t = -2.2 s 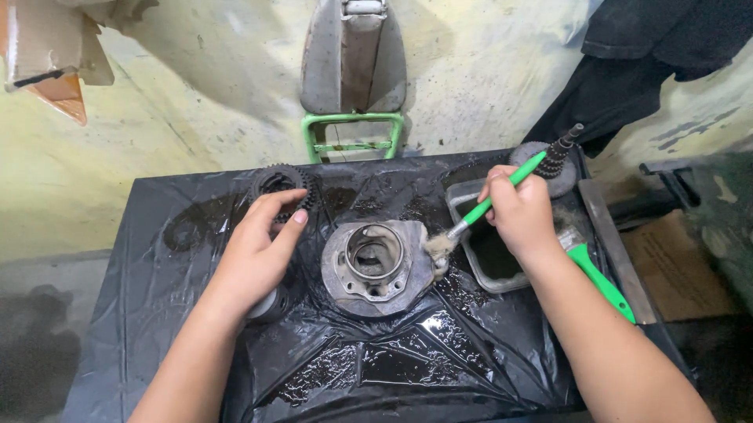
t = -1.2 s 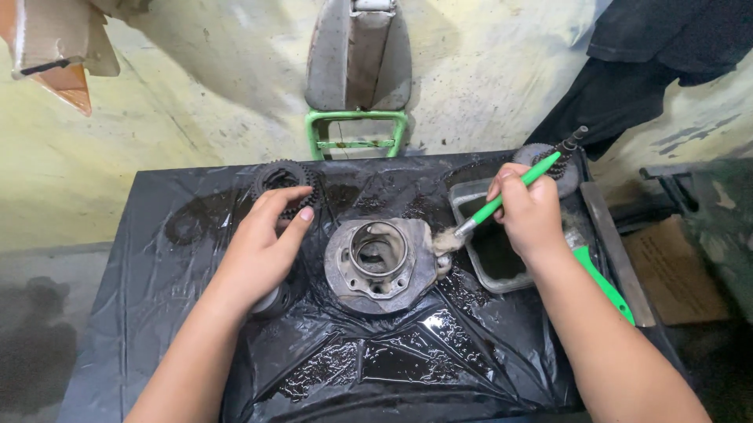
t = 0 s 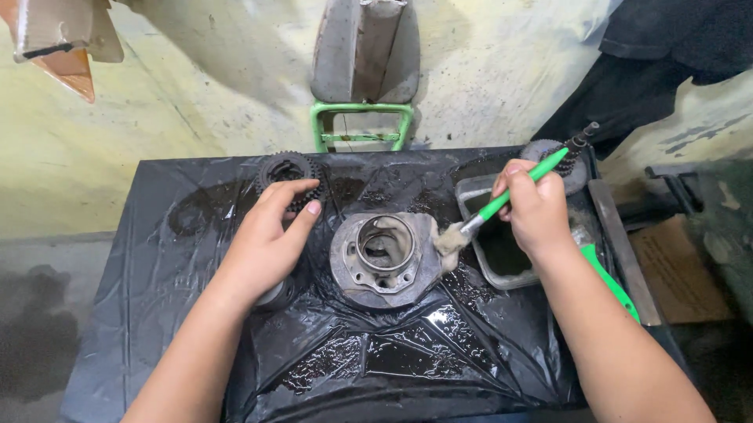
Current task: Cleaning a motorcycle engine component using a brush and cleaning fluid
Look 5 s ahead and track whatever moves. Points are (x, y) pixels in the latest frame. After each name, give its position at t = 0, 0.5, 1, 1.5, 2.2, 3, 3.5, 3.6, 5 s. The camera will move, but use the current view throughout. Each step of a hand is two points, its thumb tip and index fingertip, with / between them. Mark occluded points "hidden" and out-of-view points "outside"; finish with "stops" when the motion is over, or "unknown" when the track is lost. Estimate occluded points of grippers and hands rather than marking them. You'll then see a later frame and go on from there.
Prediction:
green paintbrush with pale bristles: (497, 204) (499, 206) (501, 225) (491, 238) (497, 207) (505, 213) (501, 220) (501, 211) (491, 243)
right hand: (507, 167)/(496, 193) (515, 166)/(500, 193) (508, 184)/(498, 215) (484, 196)/(481, 226) (509, 170)/(497, 200) (514, 174)/(502, 206) (508, 177)/(498, 210) (515, 172)/(501, 204) (486, 207)/(487, 236)

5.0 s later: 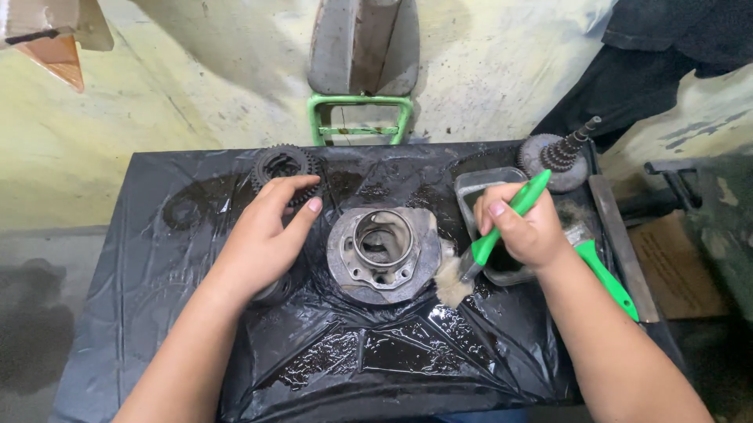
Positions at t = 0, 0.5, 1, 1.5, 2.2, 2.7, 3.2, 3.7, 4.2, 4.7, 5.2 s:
green paintbrush with pale bristles: (491, 239) (506, 208) (502, 200) (488, 203) (495, 199) (490, 202) (501, 199) (487, 202) (506, 205) (503, 221) (481, 242)
right hand: (486, 202)/(486, 232) (515, 165)/(506, 198) (513, 166)/(499, 194) (488, 176)/(486, 200) (506, 164)/(493, 188) (496, 174)/(486, 194) (510, 161)/(501, 189) (490, 177)/(486, 200) (519, 169)/(503, 201) (511, 180)/(503, 212) (468, 207)/(469, 234)

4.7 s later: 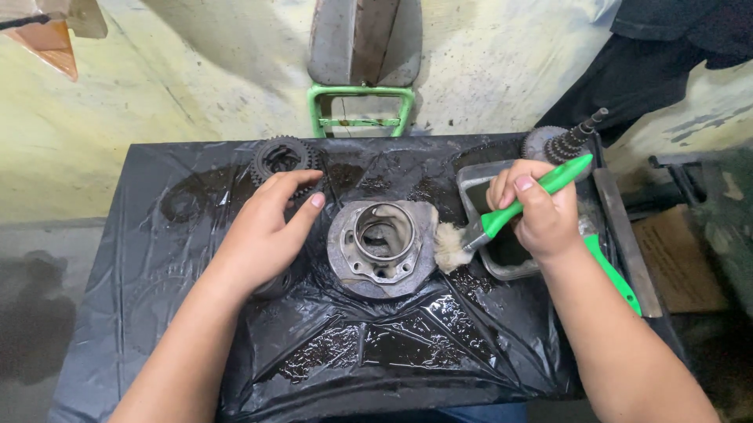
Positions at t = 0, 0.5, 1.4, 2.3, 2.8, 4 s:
green paintbrush with pale bristles: (506, 215) (483, 236) (496, 228) (484, 247) (464, 273) (483, 234)
right hand: (515, 173)/(506, 205) (470, 200)/(471, 228) (507, 193)/(493, 221) (485, 220)/(480, 249) (458, 262)/(465, 275) (485, 220)/(480, 242)

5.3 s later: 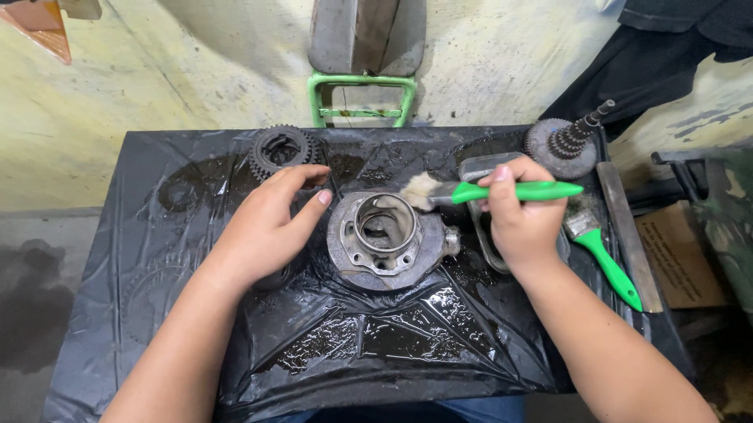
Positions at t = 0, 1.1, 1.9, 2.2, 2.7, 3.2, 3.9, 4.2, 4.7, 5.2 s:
green paintbrush with pale bristles: (485, 192) (457, 194) (501, 239) (472, 265) (491, 199) (454, 191) (498, 241) (474, 246) (486, 203) (466, 226)
right hand: (501, 164)/(484, 187) (459, 189)/(462, 200) (507, 210)/(497, 244) (472, 239)/(468, 267) (503, 157)/(487, 189) (459, 180)/(456, 189) (504, 213)/(492, 245) (478, 201)/(472, 236) (503, 153)/(476, 189) (468, 178)/(457, 212)

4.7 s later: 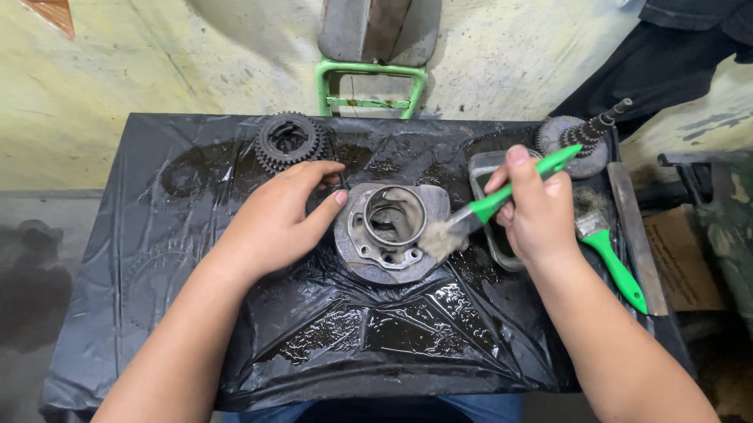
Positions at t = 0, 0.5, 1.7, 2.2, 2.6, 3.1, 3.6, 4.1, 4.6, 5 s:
green paintbrush with pale bristles: (497, 200) (476, 222) (513, 188) (514, 185) (482, 183) (511, 218) (511, 213) (491, 176) (515, 217) (494, 232)
right hand: (518, 149)/(487, 184) (481, 173)/(467, 207) (542, 147)/(515, 178) (539, 153)/(512, 177) (498, 159)/(481, 178) (527, 184)/(507, 219) (526, 171)/(506, 207) (506, 149)/(489, 169) (530, 184)/(513, 218) (502, 202)/(491, 227)

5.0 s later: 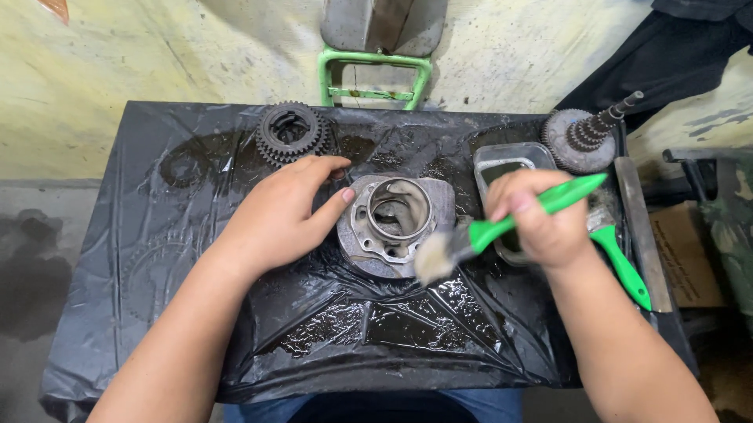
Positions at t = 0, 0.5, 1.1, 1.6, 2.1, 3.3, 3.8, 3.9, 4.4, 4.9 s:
green paintbrush with pale bristles: (501, 227) (471, 259) (461, 268) (448, 283) (456, 291) (414, 290) (405, 296) (402, 296) (404, 303) (409, 293)
right hand: (510, 196)/(498, 222) (468, 238)/(471, 258) (456, 256)/(459, 267) (434, 284)/(437, 288) (438, 293)/(445, 299) (396, 309)/(403, 295) (389, 313)/(396, 301) (384, 315)/(394, 303) (387, 327)/(392, 307) (398, 308)/(401, 297)

